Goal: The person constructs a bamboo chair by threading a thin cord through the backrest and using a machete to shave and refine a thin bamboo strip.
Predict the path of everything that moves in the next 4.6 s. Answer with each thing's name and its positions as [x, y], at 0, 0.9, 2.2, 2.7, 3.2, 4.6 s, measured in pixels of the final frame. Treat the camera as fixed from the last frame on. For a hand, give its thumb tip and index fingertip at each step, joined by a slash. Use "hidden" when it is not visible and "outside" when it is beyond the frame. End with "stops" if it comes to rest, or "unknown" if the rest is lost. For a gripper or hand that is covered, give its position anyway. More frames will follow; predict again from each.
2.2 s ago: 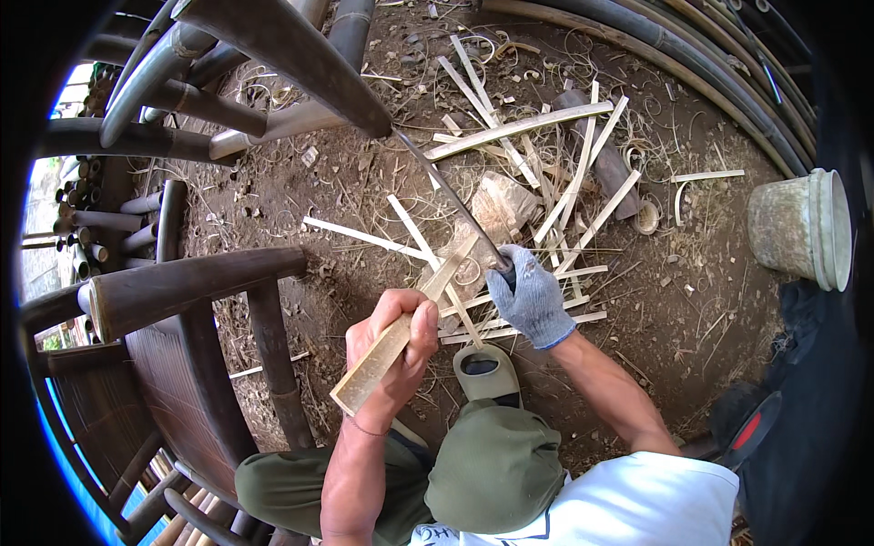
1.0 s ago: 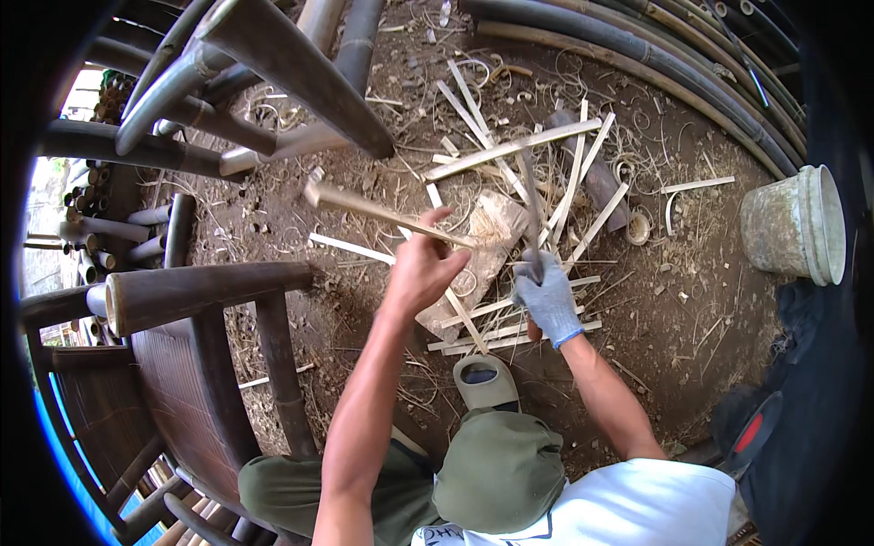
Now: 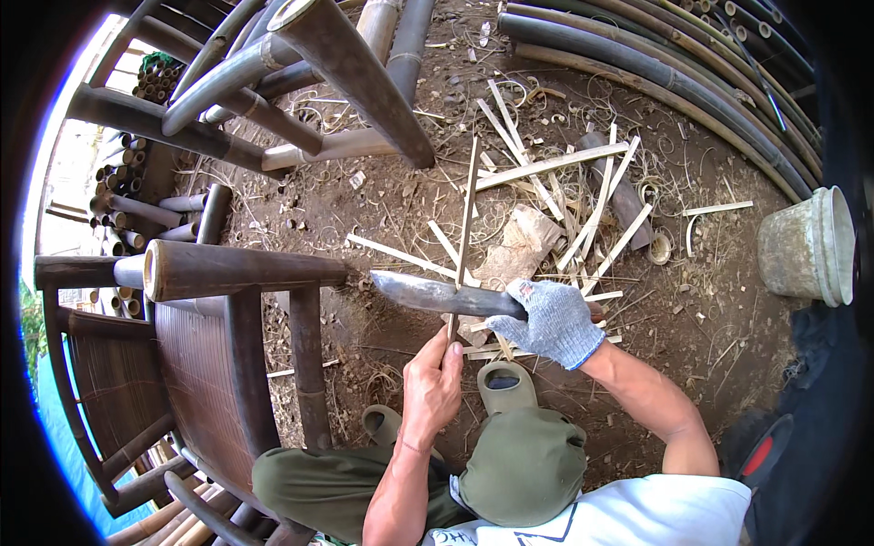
machete with wooden handle: [471, 302] [511, 230] [466, 288] [558, 205] [550, 201] [484, 205]
thin bamboo strip: [463, 253] [489, 274] [440, 300] [494, 319] [487, 343] [449, 278]
left hand: [456, 345]/[455, 325] [472, 374]/[475, 342] [435, 358]/[451, 336] [463, 428]/[474, 407] [478, 417]/[488, 396] [438, 339]/[454, 309]
right hand: [491, 321]/[518, 303] [528, 262]/[549, 265] [491, 319]/[520, 303] [566, 194]/[571, 225] [518, 224]/[520, 242] [494, 252]/[504, 237]

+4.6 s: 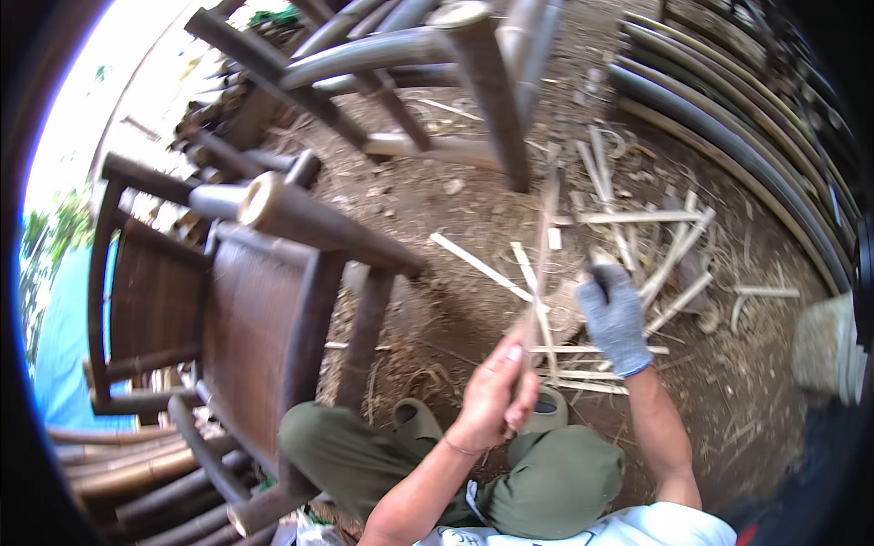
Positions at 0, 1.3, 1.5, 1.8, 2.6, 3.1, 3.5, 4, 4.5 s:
machete with wooden handle: [580, 239] [583, 263] [540, 324] [585, 271] [608, 259] [544, 330] [645, 246] [590, 277] [584, 264]
thin bamboo strip: [537, 293] [538, 338] [543, 339] [527, 304] [550, 351] [539, 325] [529, 334] [553, 342] [529, 356]
left hand: [514, 344]/[531, 323] [489, 436]/[503, 406] [498, 431]/[509, 403] [513, 372]/[518, 352] [514, 430]/[523, 402] [501, 415]/[507, 386] [489, 425]/[509, 412] [513, 400]/[534, 380] [473, 433]/[499, 410]
right hand: [580, 282]/[589, 272] [582, 292]/[598, 301] [579, 314]/[595, 315] [599, 306]/[608, 320] [615, 282]/[621, 305] [559, 352]/[583, 349] [647, 272]/[637, 297] [587, 309]/[607, 316] [584, 294]/[600, 308]

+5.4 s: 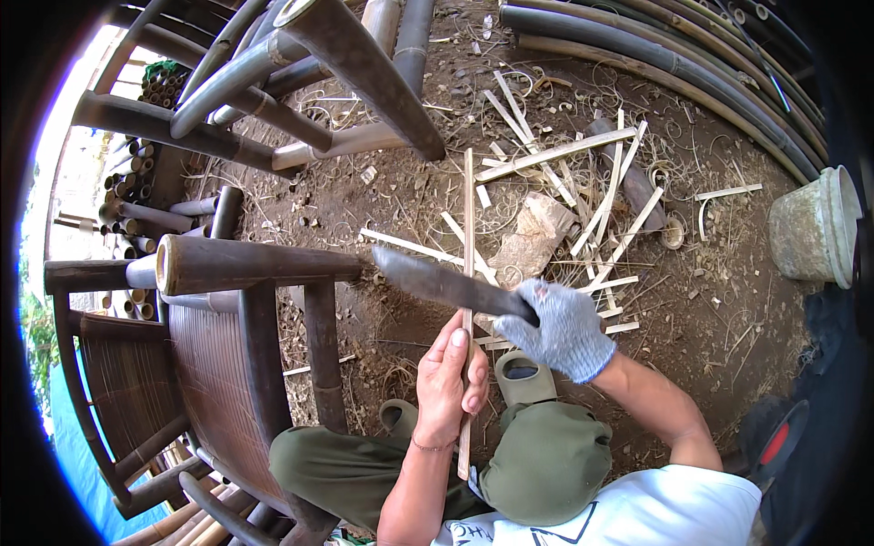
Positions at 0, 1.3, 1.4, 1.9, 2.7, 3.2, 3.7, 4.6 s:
machete with wooden handle: [478, 295] [545, 205] [593, 177] [499, 260] [502, 253] [477, 294] [491, 275] [515, 239]
thin bamboo strip: [467, 311] [501, 354] [471, 372] [475, 342] [454, 342] [463, 353] [474, 366] [485, 361]
left hand: [456, 333]/[468, 308] [481, 421]/[487, 391] [469, 421]/[473, 389] [472, 396]/[461, 360] [441, 378]/[459, 352] [455, 389]/[465, 359] [463, 409]/[468, 375] [480, 416]/[474, 379]
right hand: [497, 323]/[524, 302] [554, 214]/[556, 244] [592, 187]/[582, 225] [511, 286]/[536, 282] [520, 290]/[542, 295] [497, 311]/[526, 299] [503, 307]/[537, 296] [529, 268]/[546, 287]

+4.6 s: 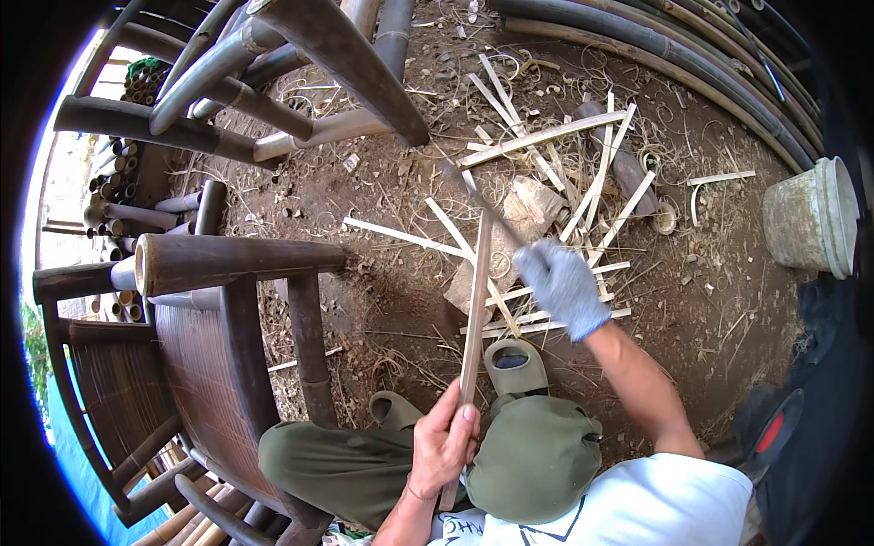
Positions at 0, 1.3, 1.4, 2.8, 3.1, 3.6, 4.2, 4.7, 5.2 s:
machete with wooden handle: [501, 225] hidden hidden hidden [330, 13] [148, 153] [219, 287] [223, 115] [212, 219]
thin bamboo strip: [472, 352] [270, 353] [214, 361] [74, 386] [141, 299] [237, 360] [220, 359] [231, 364] [235, 380]
left hand: [470, 408]/[462, 371] [270, 402]/[299, 371] [225, 408]/[240, 375] [76, 392]/[76, 382] [165, 371]/[182, 331] [223, 379]/[234, 318] [205, 378]/[220, 316] [219, 402]/[235, 337] [223, 413]/[239, 346]
right hand: [517, 255]/[535, 274] [593, 156]/[590, 152] [583, 169]/[581, 159] [600, 263]/[600, 242] [318, 120]/[322, 104] [166, 233]/[198, 198] [230, 338]/[269, 288] [190, 175]/[265, 154] [217, 271]/[269, 230]

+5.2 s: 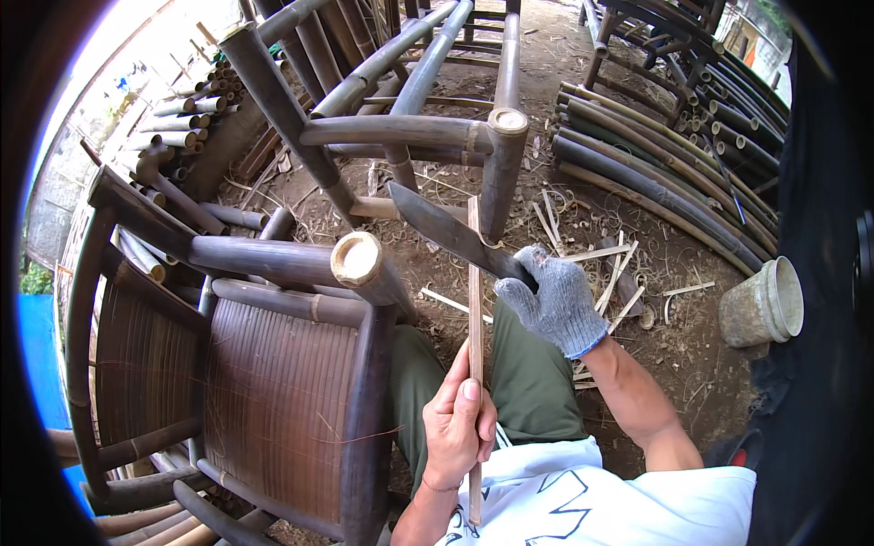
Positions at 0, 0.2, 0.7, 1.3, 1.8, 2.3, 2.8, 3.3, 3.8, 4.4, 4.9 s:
machete with wooden handle: [481, 254] [540, 205] [459, 331] [473, 262] [576, 181] [448, 325] [588, 145] [517, 302] [531, 271] [528, 312] [540, 310]
thin bamboo strip: [477, 358] [499, 362] [456, 341] [460, 354] [512, 379] [455, 364] [463, 381] [331, 333] [157, 325] [109, 315] [92, 312]
left hand: [471, 378]/[469, 339] [483, 404]/[481, 363] [462, 350]/[465, 325] [464, 380]/[452, 343] [492, 416]/[483, 374] [434, 366]/[454, 331] [453, 394]/[470, 359] [333, 326]/[306, 320] [209, 296]/[192, 304] [128, 294]/[112, 299] [103, 285]/[95, 272]
right hand: [491, 285]/[519, 275] [540, 210]/[547, 223] [481, 357]/[507, 330] [496, 298]/[520, 293] [562, 190]/[553, 221] [468, 355]/[501, 323] [582, 176]/[572, 217] [486, 373]/[482, 357] [523, 311]/[497, 307] [526, 342]/[519, 342] [538, 341]/[529, 346]

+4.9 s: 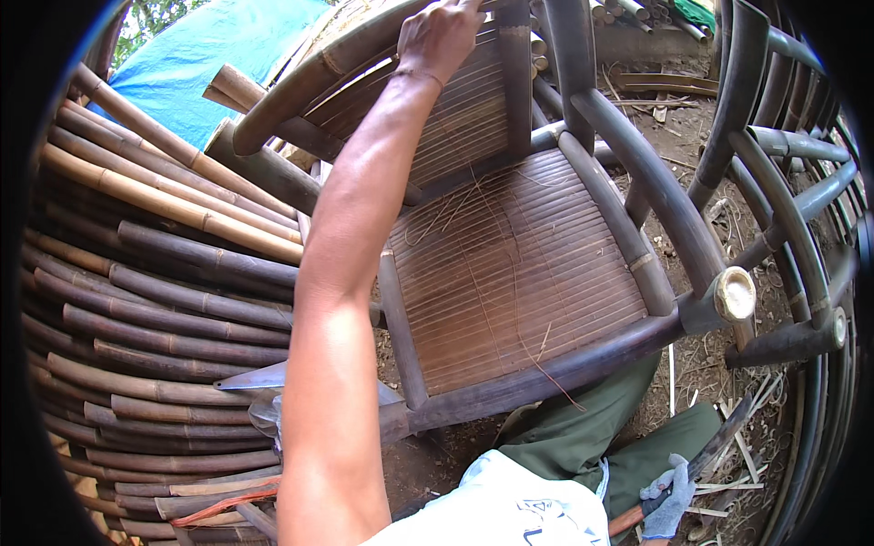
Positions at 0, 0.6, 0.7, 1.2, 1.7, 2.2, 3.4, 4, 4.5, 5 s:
machete with wooden handle: [710, 450] [705, 446] [703, 448] [694, 462] [711, 454] [806, 390] [679, 408] [745, 388] [730, 396] [734, 407]
thin bamboo strip: [444, 23] [446, 37] [445, 36] [444, 32] [733, 199] [758, 415] [713, 384] [711, 414] [709, 423] [709, 426]
left hand: [484, 19]/[485, 3] [474, 30]/[486, 3] [473, 33]/[488, 7] [459, 28]/[477, 16] [742, 234]/[765, 219] [702, 489]/[735, 462] [666, 430]/[685, 406] [659, 456]/[677, 428] [652, 472]/[669, 443] [643, 481]/[661, 452]
right hand: [684, 465]/[675, 458] [682, 459]/[673, 453] [681, 460]/[673, 452] [678, 466]/[669, 458] [691, 464]/[679, 454] [762, 393]/[761, 385] [691, 440]/[714, 434] [716, 432]/[731, 434] [734, 430]/[744, 437] [749, 433]/[753, 434]

